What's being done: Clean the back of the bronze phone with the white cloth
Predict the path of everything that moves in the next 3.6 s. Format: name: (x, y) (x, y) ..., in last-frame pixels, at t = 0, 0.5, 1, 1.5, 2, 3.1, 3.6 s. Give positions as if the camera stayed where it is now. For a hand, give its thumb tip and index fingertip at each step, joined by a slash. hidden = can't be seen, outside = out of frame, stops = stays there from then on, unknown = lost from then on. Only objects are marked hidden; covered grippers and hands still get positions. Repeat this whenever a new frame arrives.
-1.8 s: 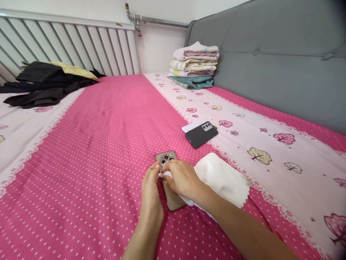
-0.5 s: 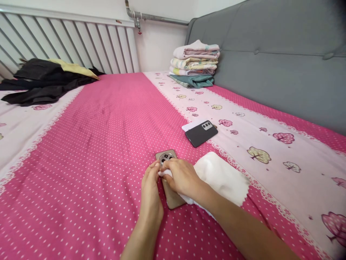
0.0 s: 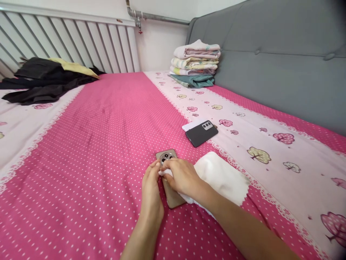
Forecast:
left hand: (159, 164)/(161, 161) (159, 165)/(161, 161) (156, 164)/(155, 158) (150, 164)/(151, 160) (147, 169)/(149, 165) (153, 169)/(155, 162) (156, 168)/(158, 161)
right hand: (165, 174)/(163, 170) (164, 173)/(162, 170) (164, 172)/(163, 171) (169, 177)/(164, 174) (176, 193)/(169, 192) (183, 162)/(183, 162) (183, 162)/(182, 161)

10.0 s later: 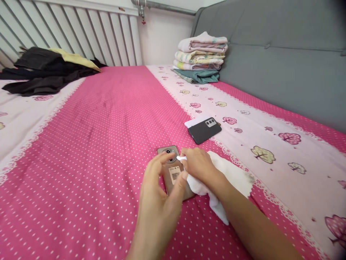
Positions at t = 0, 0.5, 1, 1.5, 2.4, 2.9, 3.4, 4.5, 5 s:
left hand: (185, 171)/(177, 156) (174, 161)/(168, 152) (171, 163)/(164, 155) stops

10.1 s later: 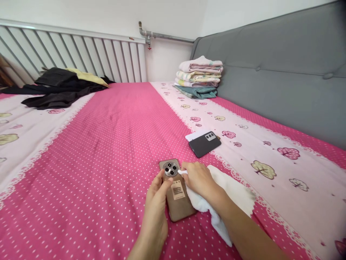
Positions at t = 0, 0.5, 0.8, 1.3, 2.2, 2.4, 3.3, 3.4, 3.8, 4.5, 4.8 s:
right hand: (186, 172)/(183, 171) (186, 172)/(184, 172) (175, 188)/(172, 187) (181, 174)/(178, 174) (176, 205)/(175, 201) (174, 195)/(172, 192) (174, 181)/(171, 178) stops

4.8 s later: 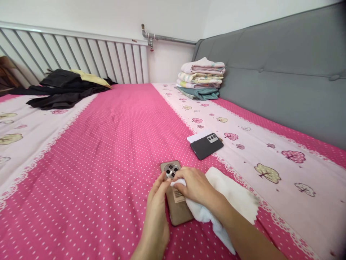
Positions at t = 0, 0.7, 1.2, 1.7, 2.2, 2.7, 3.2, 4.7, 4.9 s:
white cloth: (221, 200) (221, 200) (224, 202) (219, 203) (220, 201) (220, 201) (220, 201) (225, 207) (223, 203)
right hand: (176, 184)/(172, 181) (176, 187)/(173, 186) (181, 213)/(176, 208) (185, 180)/(183, 179) (186, 172)/(186, 174) (187, 173)/(186, 174) (187, 174)/(186, 175) (196, 211)/(190, 209) (190, 179)/(188, 179)

